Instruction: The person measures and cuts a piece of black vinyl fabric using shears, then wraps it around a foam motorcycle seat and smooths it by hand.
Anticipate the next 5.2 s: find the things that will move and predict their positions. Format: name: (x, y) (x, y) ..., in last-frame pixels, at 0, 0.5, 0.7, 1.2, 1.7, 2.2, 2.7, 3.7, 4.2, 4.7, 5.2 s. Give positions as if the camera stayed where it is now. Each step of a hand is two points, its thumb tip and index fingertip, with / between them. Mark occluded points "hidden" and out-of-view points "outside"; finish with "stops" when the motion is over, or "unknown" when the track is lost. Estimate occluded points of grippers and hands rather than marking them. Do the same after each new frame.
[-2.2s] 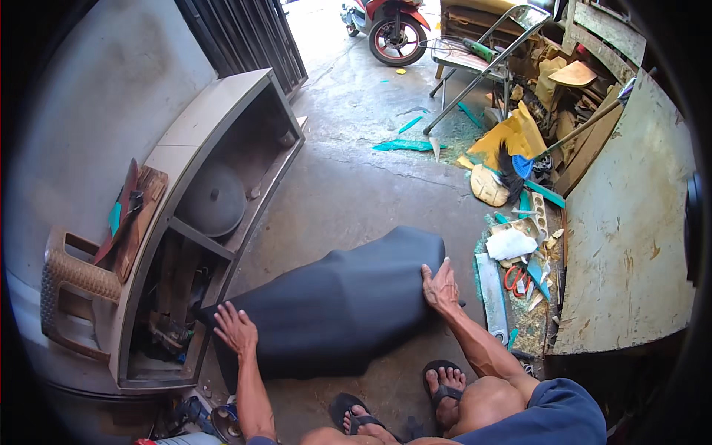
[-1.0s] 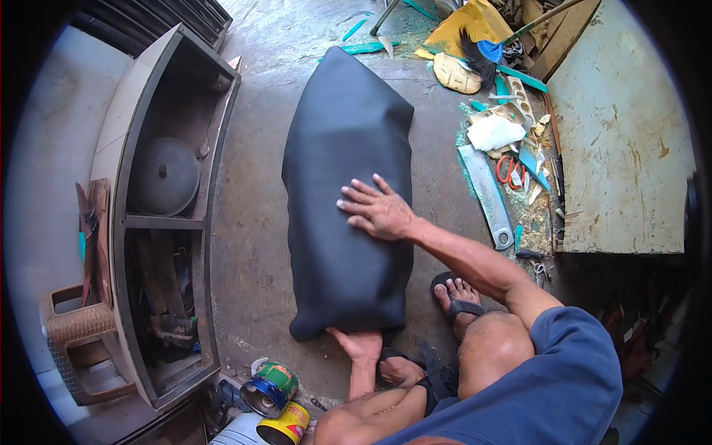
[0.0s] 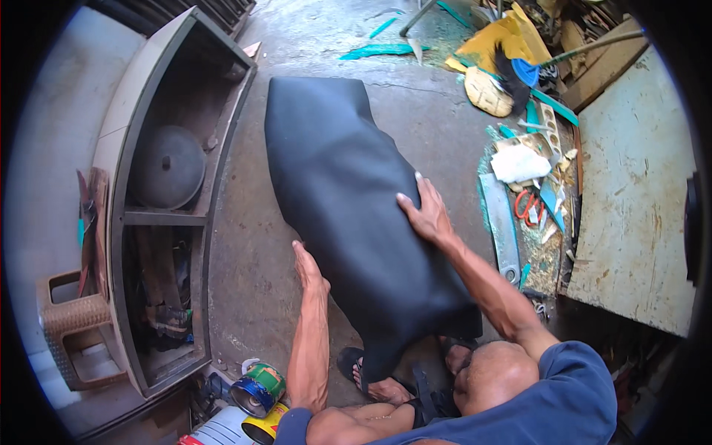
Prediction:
black vinyl sheet with white backing: (358, 217) (351, 221) (354, 220) (339, 217) (331, 192) (334, 195) (333, 197) (329, 217) (331, 231) (324, 212) (316, 175)
orange-handled shears: (530, 205) (530, 205) (530, 205) (530, 205) (530, 205) (530, 205) (532, 200) (545, 242) stops
left hand: (290, 238)/(307, 233) (279, 238)/(293, 236) (285, 238)/(297, 235) (372, 189)/(346, 163) (369, 194)/(346, 165) (323, 155)/(303, 135) (360, 273)/(348, 239) (270, 318)/(278, 306) (268, 314)/(269, 314) (258, 314)/(258, 314) (243, 246)/(242, 235)
right hand: (398, 196)/(423, 173) (401, 176)/(403, 189) (406, 175)/(411, 185) (268, 166)/(267, 140) (265, 89)/(280, 87) (464, 186)/(466, 183) (526, 197)/(540, 199) (396, 312)/(401, 307) (410, 349)/(438, 347) (409, 322)/(433, 330) (399, 207)/(391, 206)

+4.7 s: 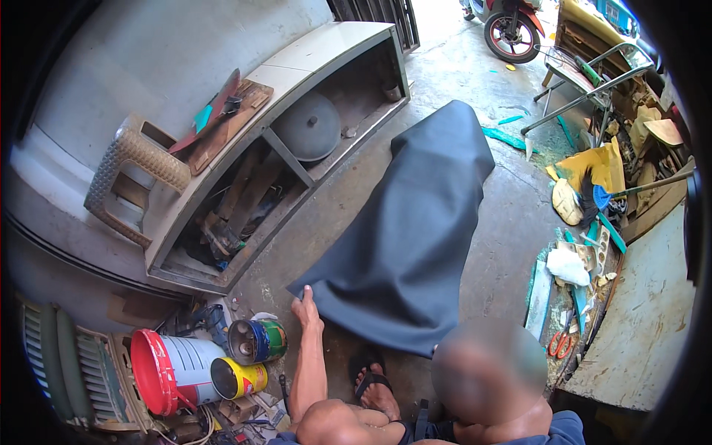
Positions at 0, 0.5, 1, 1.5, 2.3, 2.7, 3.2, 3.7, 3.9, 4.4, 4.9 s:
black vinyl sheet with white backing: (414, 234) (426, 202) (427, 182) hidden (500, 106) outside hidden hidden hidden hidden hidden
left hand: (307, 286)/(303, 288) (344, 221)/(343, 216) (326, 191)/(322, 192) unknown
right hand: (436, 345)/(447, 364) (471, 251)/(463, 253) (494, 220)/(495, 214) unknown

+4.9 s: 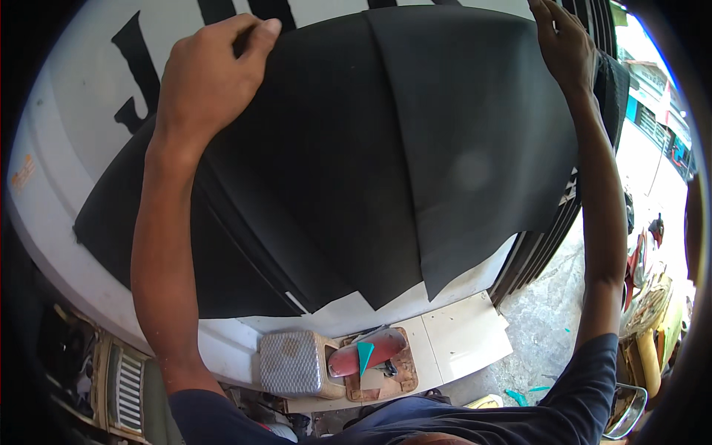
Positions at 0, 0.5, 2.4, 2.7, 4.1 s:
black vinyl sheet with white backing: (489, 145) (509, 173) (539, 185) stops
black vinyl sheet with grey backing: hidden hidden (216, 223) (216, 223) (290, 68)
left hand: (284, 27)/(260, 42) (168, 90)/(173, 122) (130, 169)/(127, 151) (130, 163)/(126, 144) (58, 97)/(55, 96)
right hand: outside outside/(394, 15) (288, 141)/(302, 114) (244, 153)/(246, 134) outside/(421, 5)

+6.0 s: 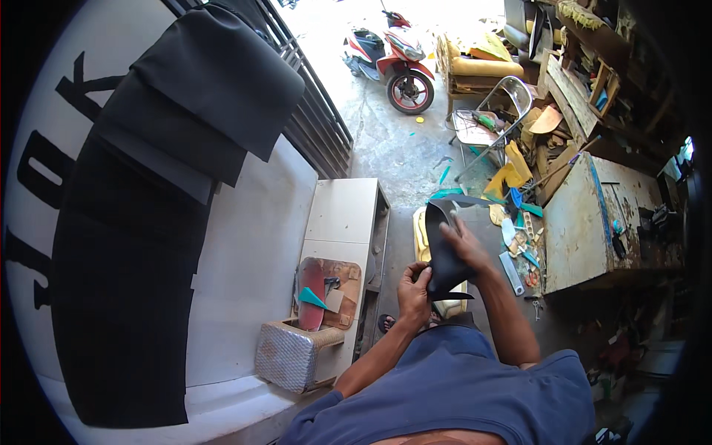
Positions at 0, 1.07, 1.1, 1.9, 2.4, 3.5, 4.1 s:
black vinyl sheet with grey backing: (447, 250) (391, 328) (392, 328) (423, 254) (443, 192) (449, 273) (446, 296)
left hand: (426, 266)/(424, 263) (343, 343)/(338, 340) (342, 346)/(334, 344) (332, 250)/(331, 246) (330, 215)/(330, 209) (424, 286)/(419, 284) (428, 325)/(425, 325)
right hand: (442, 225)/(453, 215) (420, 333)/(438, 336) (424, 332)/(442, 335) (491, 173)/(490, 185) (541, 152)/(531, 154) (485, 266)/(486, 261) (485, 291)/(486, 289)

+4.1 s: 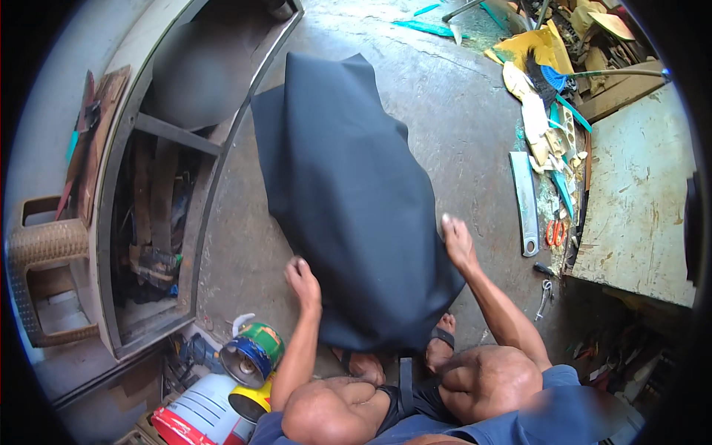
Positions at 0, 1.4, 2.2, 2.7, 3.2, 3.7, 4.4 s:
black vinyl sheet with grey backing: (356, 206) (360, 199) (360, 200) (373, 195) (370, 190) (362, 195) (347, 210)
left hand: (299, 261)/(297, 257) (266, 176)/(284, 174) (265, 174)/(260, 169) (291, 194)/(290, 188) (289, 162)/(274, 151) (396, 177)/(387, 146) (370, 180)/(359, 147)
right hand: (444, 219)/(445, 217) (406, 126)/(413, 128) (434, 113)/(431, 113) (438, 140)/(438, 141) (427, 114)/(434, 105) (305, 73)/(322, 75) (309, 112)/(313, 87)

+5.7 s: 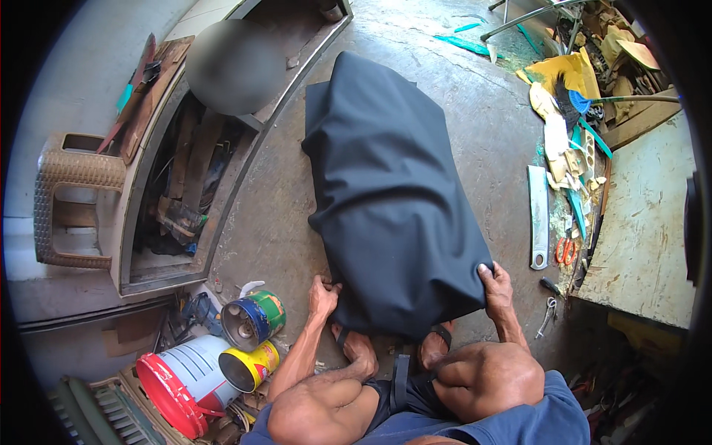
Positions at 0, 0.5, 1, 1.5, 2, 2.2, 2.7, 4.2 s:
black vinyl sheet with grey backing: (389, 200) (390, 206) (390, 224) (386, 219) (386, 212) (376, 209) (374, 211) (368, 174)
left hand: (337, 285)/(326, 280) (330, 298)/(318, 293) (294, 335)/(295, 328) (305, 292)/(292, 281) (366, 205)/(350, 185) (334, 207)/(305, 194) (305, 215)/(317, 207) (407, 200)/(392, 165)
right hand: (478, 267)/(473, 261) (478, 284)/(476, 273) (492, 288)/(489, 279) (488, 261)/(496, 250) (390, 201)/(408, 173) (404, 195)/(433, 177) (438, 191)/(444, 189) (337, 66)/(354, 72)

